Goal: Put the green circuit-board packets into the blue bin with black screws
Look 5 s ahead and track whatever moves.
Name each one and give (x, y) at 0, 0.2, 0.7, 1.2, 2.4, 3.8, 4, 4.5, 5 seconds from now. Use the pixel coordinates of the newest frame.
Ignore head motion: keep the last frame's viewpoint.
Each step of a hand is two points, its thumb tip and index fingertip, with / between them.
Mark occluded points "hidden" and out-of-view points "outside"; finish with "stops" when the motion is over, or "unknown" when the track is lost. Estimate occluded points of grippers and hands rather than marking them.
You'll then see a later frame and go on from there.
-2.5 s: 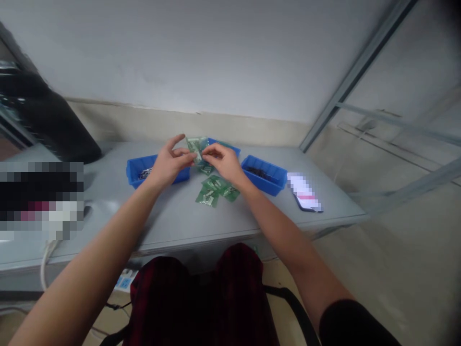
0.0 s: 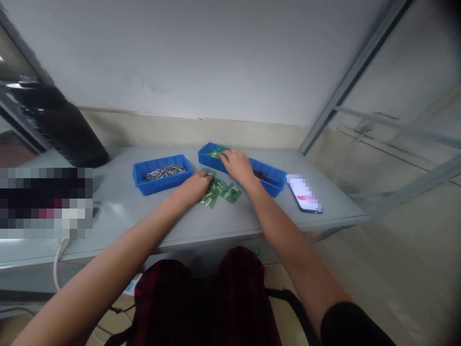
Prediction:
green packet of small parts: (208, 175) (208, 176) (205, 161) (205, 160) (205, 149) (203, 148) (207, 154) (208, 155) (204, 151)
right hand: (221, 155)/(220, 158) (215, 153)/(209, 153) (205, 161)/(206, 157) (205, 159)/(206, 150) (207, 158)/(210, 156) (202, 160)/(202, 156) (201, 160)/(202, 162) (208, 150)/(207, 160) (208, 151)/(209, 157)

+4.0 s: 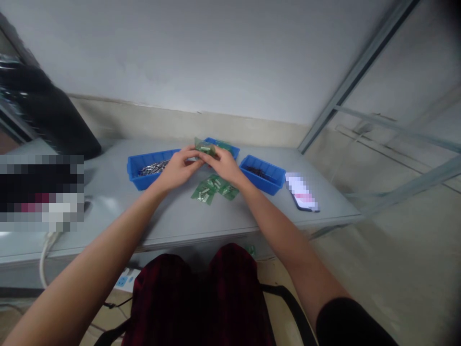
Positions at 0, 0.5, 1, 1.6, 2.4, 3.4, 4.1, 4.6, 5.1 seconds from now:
green packet of small parts: (205, 148) (206, 150) (202, 145) (204, 146) (203, 146) (207, 143) (217, 149) hidden hidden
green packet of small parts: (204, 193) (204, 193) (204, 193) (204, 193) (204, 193) (204, 193) (203, 191) (204, 168) (202, 153)
left hand: (205, 160)/(209, 161) (201, 156)/(198, 145) (198, 151)/(192, 145) (197, 150)/(194, 148) (198, 150)/(197, 148) (205, 159)/(208, 154) (212, 186)/(215, 182) (203, 159)/(205, 157) (194, 146)/(192, 144)
right hand: (199, 154)/(199, 156) (206, 144)/(205, 154) (206, 146)/(207, 151) (206, 146)/(206, 148) (205, 153)/(206, 153) (213, 141)/(212, 149) (221, 152)/(221, 153) (205, 150)/(201, 152) (205, 151)/(205, 155)

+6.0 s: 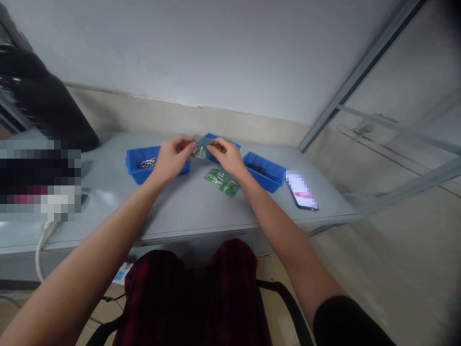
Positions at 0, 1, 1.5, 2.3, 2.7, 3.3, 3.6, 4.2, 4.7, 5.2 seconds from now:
green packet of small parts: (201, 148) (202, 141) (203, 140) (205, 140) (209, 140) (203, 144) (204, 144) (204, 148) (228, 130) (219, 144)
left hand: (197, 145)/(196, 146) (199, 145)/(195, 139) (198, 145)/(194, 141) (200, 148)/(198, 147) (202, 146)/(200, 139) (201, 150)/(194, 150) (199, 148)/(198, 148) (195, 145)/(198, 142) (198, 151)/(200, 145) (216, 185)/(219, 177)
right hand: (207, 146)/(209, 150) (206, 146)/(209, 147) (206, 147)/(210, 145) (207, 146)/(207, 141) (204, 148)/(203, 146) (207, 144)/(210, 154) (208, 144)/(210, 155) (206, 145)/(205, 143) (226, 135)/(227, 122) (223, 146)/(223, 151)

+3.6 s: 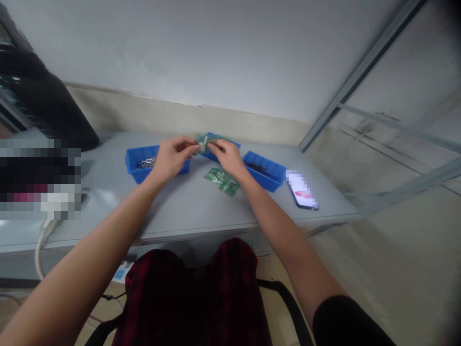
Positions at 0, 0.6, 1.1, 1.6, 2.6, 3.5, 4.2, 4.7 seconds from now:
green packet of small parts: (204, 143) (204, 147) (228, 129) (219, 143) (224, 139) (224, 139) hidden hidden
green packet of small parts: (216, 176) (216, 176) (216, 176) (219, 179) (204, 148) (204, 148) (203, 144) (203, 142)
left hand: (199, 147)/(198, 147) (195, 144)/(198, 141) (198, 150)/(200, 144) (216, 184)/(219, 176) (196, 148)/(198, 148) (197, 148)/(198, 150) (197, 141)/(197, 144) (199, 143)/(197, 140)
right hand: (208, 143)/(210, 154) (206, 144)/(205, 142) (226, 134)/(227, 121) (223, 145)/(223, 150) (206, 144)/(213, 155) (207, 145)/(215, 154) (207, 146)/(206, 147) (212, 144)/(205, 144)

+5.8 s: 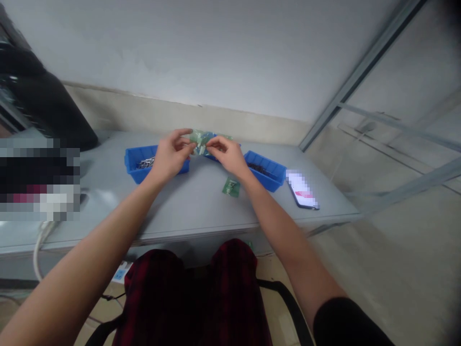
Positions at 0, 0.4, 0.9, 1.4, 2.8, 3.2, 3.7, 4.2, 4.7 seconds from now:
green packet of small parts: (201, 143) (201, 143) (203, 143) (206, 145) (213, 143) (227, 140) (221, 144) (227, 139) (227, 139)
green packet of small parts: (231, 187) (231, 187) (231, 187) (231, 187) (231, 187) (231, 187) (231, 187) (231, 187) (223, 177)
left hand: (197, 146)/(193, 134) (196, 146)/(194, 138) (199, 146)/(198, 141) (199, 144)/(199, 139) (197, 147)/(199, 146) (201, 152)/(203, 152) (203, 157)/(206, 157) (224, 184)/(229, 176) (216, 175)/(221, 176)
right hand: (207, 148)/(206, 148) (207, 148)/(206, 148) (205, 148)/(206, 143) (205, 145)/(205, 147) (212, 143)/(208, 141) (230, 140)/(228, 136) (227, 147)/(223, 149) (219, 148)/(223, 152) (213, 138)/(208, 144)

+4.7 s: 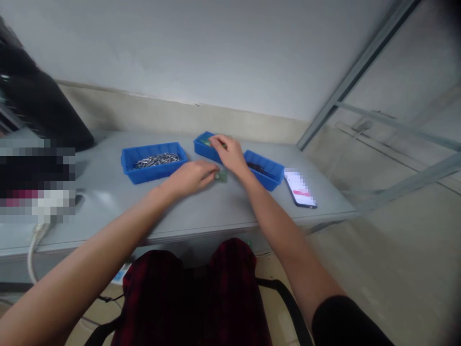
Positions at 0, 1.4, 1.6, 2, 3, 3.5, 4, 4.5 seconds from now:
green packet of small parts: (220, 176) (202, 144) (201, 144) (199, 142) (201, 143) (201, 142) (204, 149) (201, 146)
left hand: (213, 175)/(218, 175) (200, 149)/(196, 142) (199, 147)/(193, 142) (195, 145)/(190, 144) (197, 146)/(194, 142) (199, 149)/(198, 146) (199, 149)/(198, 140) (199, 147)/(194, 146)
right hand: (210, 137)/(205, 143) (202, 148)/(206, 151) stops

